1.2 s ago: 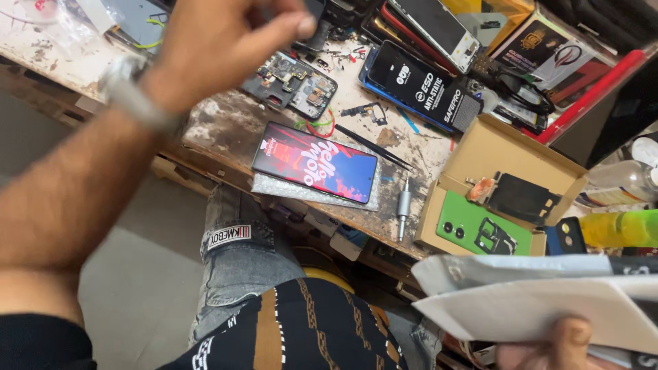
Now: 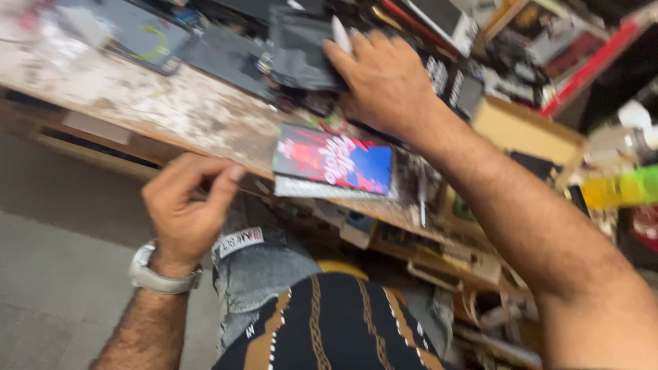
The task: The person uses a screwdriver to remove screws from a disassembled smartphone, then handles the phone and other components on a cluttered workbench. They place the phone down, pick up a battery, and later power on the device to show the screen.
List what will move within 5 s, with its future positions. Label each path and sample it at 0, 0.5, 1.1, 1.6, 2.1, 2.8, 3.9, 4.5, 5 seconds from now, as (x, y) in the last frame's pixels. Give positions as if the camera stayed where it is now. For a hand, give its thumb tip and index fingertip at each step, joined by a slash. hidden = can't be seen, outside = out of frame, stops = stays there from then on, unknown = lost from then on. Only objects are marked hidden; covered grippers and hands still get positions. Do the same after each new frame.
green-edged Motorola smartphone: (334, 161) (334, 161) (328, 165) (312, 157) (326, 152) (319, 128) (256, 156) (253, 145) (271, 119)
bunch of dark plastic pouches and white packets: (314, 49) (306, 67) (329, 72) stops
left hand: (240, 167)/(233, 166) (316, 190)/(319, 149) (313, 190)/(329, 129) (297, 187)/(318, 124) (316, 182)/(323, 119) (336, 176)/(339, 109) (289, 149)/(294, 177) (285, 154)/(299, 182) (257, 130)/(298, 112)
right hand: (352, 92)/(335, 51) (387, 102)/(373, 74) outside (630, 312)/outside (609, 307)/(638, 282) (458, 303)/(467, 270) (451, 289)/(464, 294) (457, 302)/(467, 305) (449, 271)/(459, 277)

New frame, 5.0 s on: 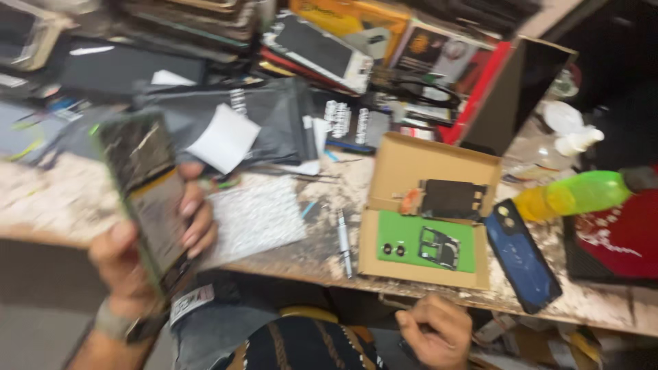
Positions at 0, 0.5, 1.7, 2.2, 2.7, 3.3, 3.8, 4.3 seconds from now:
green-edged Motorola smartphone: (149, 200) (176, 201) (246, 188) (239, 189) (238, 189) (269, 197) (268, 198) (261, 196)
left hand: (116, 224)/(190, 182) (142, 208)/(181, 178) (190, 188)/(254, 165) (189, 187)/(260, 170) (186, 189)/(258, 174) (217, 192)/(285, 184) (220, 194)/(286, 185) (210, 194)/(276, 179)
right hand: (398, 313)/(408, 319) (395, 330)/(404, 334) (369, 345)/(379, 349) (361, 340)/(369, 342) (354, 343)/(360, 343) (302, 129)/(282, 111) (302, 133)/(284, 116) (330, 271)/(321, 253)

